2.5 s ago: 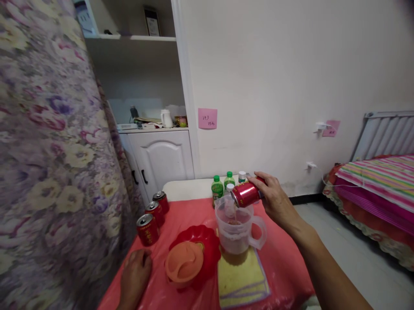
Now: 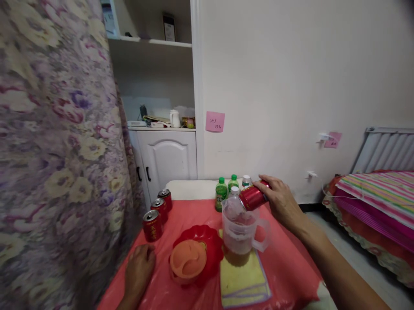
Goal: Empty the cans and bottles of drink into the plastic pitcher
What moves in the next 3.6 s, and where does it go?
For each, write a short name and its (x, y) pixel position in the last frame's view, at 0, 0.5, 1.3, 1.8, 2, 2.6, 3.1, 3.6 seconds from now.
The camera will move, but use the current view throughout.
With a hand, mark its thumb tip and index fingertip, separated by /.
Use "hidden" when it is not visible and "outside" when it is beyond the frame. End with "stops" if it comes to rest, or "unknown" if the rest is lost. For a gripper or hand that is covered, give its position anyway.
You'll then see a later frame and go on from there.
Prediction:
red drink can: (254, 195) (251, 187) (240, 195) (241, 207) (241, 207) (242, 207) (248, 204) (186, 248)
left hand: (151, 251)/(154, 249) (150, 251)/(154, 248) (149, 252)/(154, 250) (153, 256)/(158, 253) (158, 258)/(163, 254) (153, 270)/(162, 262) (153, 279)/(163, 271) (153, 264)/(162, 256)
right hand: (268, 193)/(253, 183) (270, 183)/(251, 174) (258, 191)/(237, 183) (251, 198)/(237, 192) (250, 198)/(236, 194) (249, 198)/(236, 194) (265, 200)/(247, 192) (179, 275)/(193, 234)

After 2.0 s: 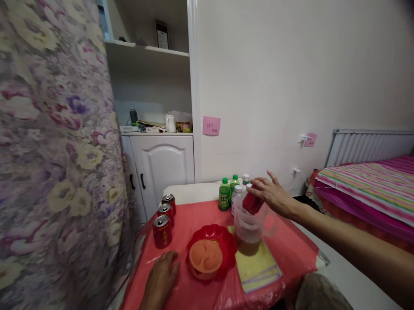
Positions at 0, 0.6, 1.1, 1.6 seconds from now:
red drink can: (254, 200) (254, 200) (258, 198) (215, 240)
left hand: (175, 261)/(178, 257) (173, 273)/(179, 265) (175, 281)/(182, 273) (179, 263)/(183, 256)
right hand: (260, 191)/(248, 189) (260, 191)/(247, 189) (272, 192)/(255, 187) (215, 262)/(217, 227)

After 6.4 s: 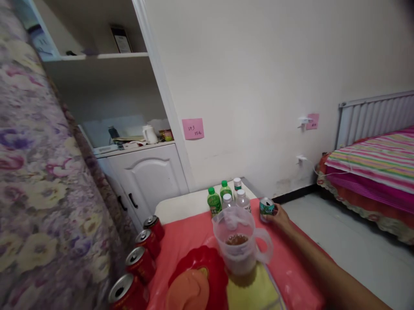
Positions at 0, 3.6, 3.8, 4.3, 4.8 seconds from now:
teal drink can: (267, 210) (247, 198) (246, 201) (244, 204) (243, 206)
right hand: (264, 215)/(269, 205) (255, 210)/(244, 187) (253, 211)/(241, 190) (256, 211)/(239, 193) (255, 210)/(238, 194)

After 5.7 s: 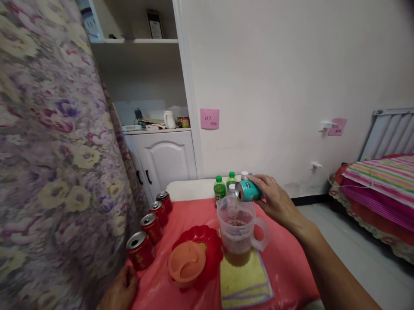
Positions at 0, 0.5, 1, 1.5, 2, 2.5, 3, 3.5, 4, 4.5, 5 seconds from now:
teal drink can: (249, 190) (251, 190) (250, 190) (250, 190) (249, 191) (248, 190) (249, 190) (247, 189) (244, 188) (233, 196) (231, 199)
left hand: (135, 271)/(136, 274) (135, 271)/(135, 278) (136, 271)/(136, 277) (135, 271)/(135, 275) (136, 271)/(136, 277) (135, 271)/(136, 274) (136, 271)/(135, 277) (135, 271)/(135, 277) (133, 271)/(134, 277) (131, 272)/(132, 278) (130, 276)/(130, 281)
right hand: (260, 196)/(246, 178) (261, 195)/(248, 178) (260, 195)/(246, 178) (262, 195)/(246, 178) (263, 195)/(246, 178) (261, 194)/(245, 179) (260, 193)/(245, 179) (259, 189)/(244, 177) (259, 187)/(238, 177) (250, 192)/(228, 185) (243, 196)/(225, 191)

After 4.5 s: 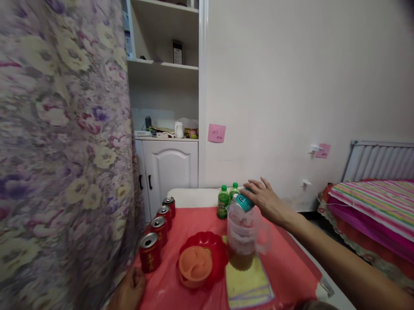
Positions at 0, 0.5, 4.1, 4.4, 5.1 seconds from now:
teal drink can: (245, 201) (244, 203) (298, 242) (264, 294) outside
right hand: (259, 198)/(240, 191) (254, 201)/(238, 196) (294, 248)/(294, 237) outside/(263, 278) outside/(230, 303)

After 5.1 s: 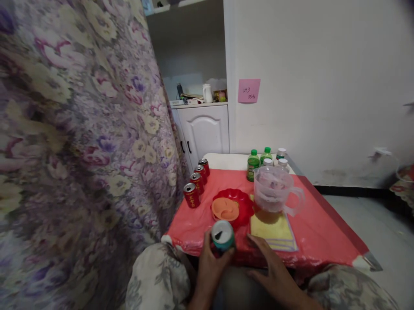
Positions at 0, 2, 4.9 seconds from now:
teal drink can: (223, 238) (189, 206) (189, 206)
clear bottle with white cap and white label: (282, 171) (282, 171) (308, 191)
left hand: (232, 249)/(219, 229) (201, 224)/(201, 222) unknown
right hand: (251, 273)/(248, 237) (266, 263)/(255, 241) (302, 198)/(307, 188)

